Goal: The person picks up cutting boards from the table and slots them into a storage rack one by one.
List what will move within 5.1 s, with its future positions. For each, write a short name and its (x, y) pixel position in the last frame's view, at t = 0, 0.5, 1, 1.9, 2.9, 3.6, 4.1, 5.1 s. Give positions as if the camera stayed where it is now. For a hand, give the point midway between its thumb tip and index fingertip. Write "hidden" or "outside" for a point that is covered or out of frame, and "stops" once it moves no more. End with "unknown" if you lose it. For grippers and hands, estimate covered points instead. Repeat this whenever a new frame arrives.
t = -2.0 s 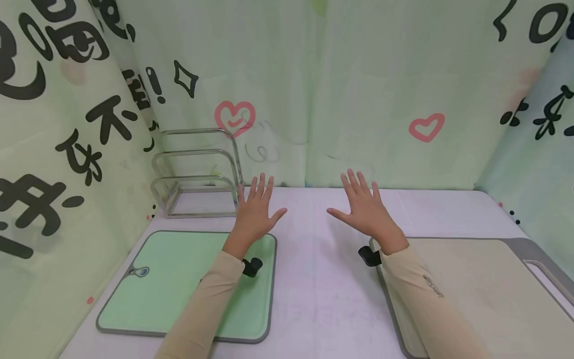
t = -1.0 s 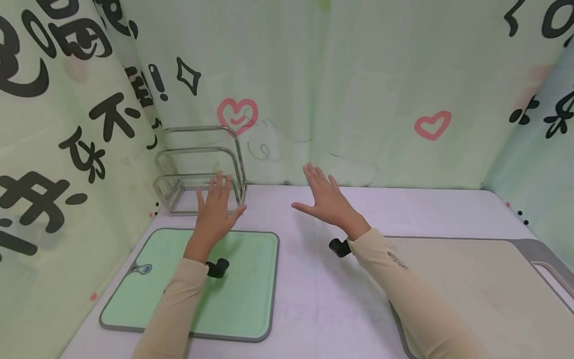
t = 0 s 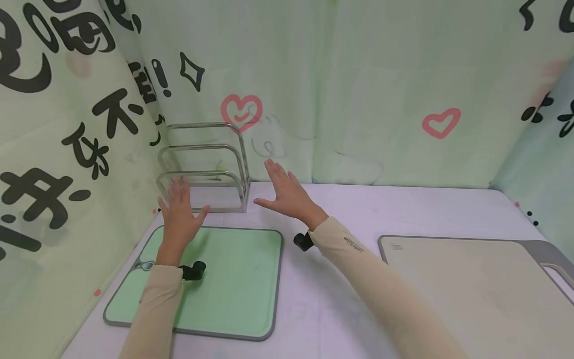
metal wire cutting board rack: (205, 169) (205, 169) (205, 169) (204, 168) (203, 168) (206, 168) (213, 168) (224, 170)
left hand: (208, 192) (190, 191) (181, 188) (171, 177) (177, 171) (175, 169) (181, 171) (195, 176)
right hand: (269, 181) (252, 181) (250, 179) (249, 175) (244, 171) (246, 171) (253, 171) (266, 175)

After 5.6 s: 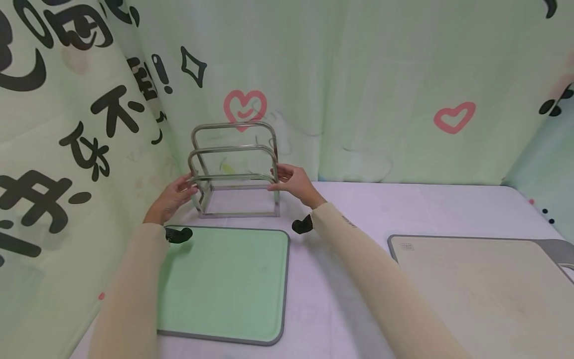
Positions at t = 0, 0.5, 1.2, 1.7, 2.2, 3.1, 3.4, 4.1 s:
metal wire cutting board rack: (234, 171) (241, 171) (253, 172) (263, 173) (272, 174) (288, 174) (292, 174) (302, 173)
left hand: (206, 181) (213, 184) (225, 185) (235, 185) (243, 184) (259, 184) (263, 184) (273, 184)
right hand: (278, 177) (285, 179) (299, 181) (309, 180) (318, 182) (335, 183) (339, 183) (349, 184)

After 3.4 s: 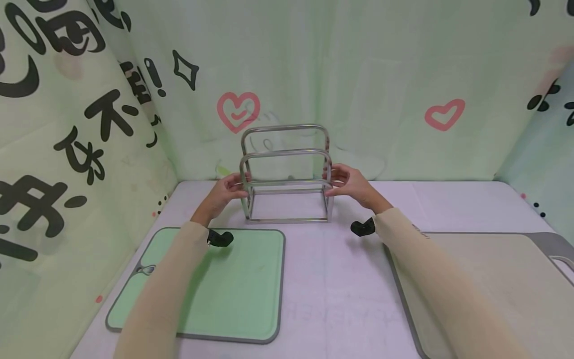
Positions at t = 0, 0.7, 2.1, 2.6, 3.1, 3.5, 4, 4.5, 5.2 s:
metal wire cutting board rack: (286, 174) (296, 173) (311, 173) (318, 173) (323, 173) (323, 173) (327, 173) (330, 174) (332, 176)
left hand: (257, 185) (267, 184) (281, 182) (286, 182) (292, 182) (292, 182) (295, 182) (299, 182) (299, 185)
right hand: (333, 182) (342, 183) (357, 182) (363, 182) (369, 181) (369, 181) (372, 181) (376, 180) (379, 184)

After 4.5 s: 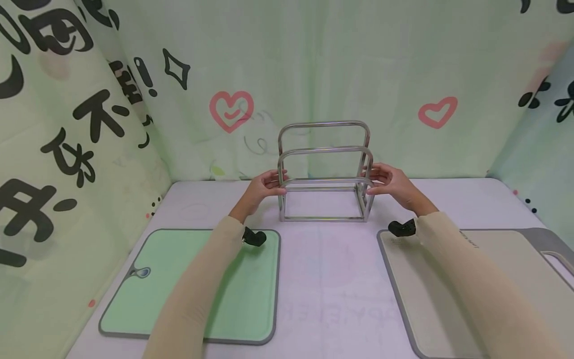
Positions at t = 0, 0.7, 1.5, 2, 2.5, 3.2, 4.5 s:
left hand: (294, 182) (294, 184) (294, 184) (291, 186) (286, 185) (281, 177) (362, 222)
right hand: (371, 179) (373, 183) (373, 184) (375, 184) (381, 180) (406, 179) (472, 200)

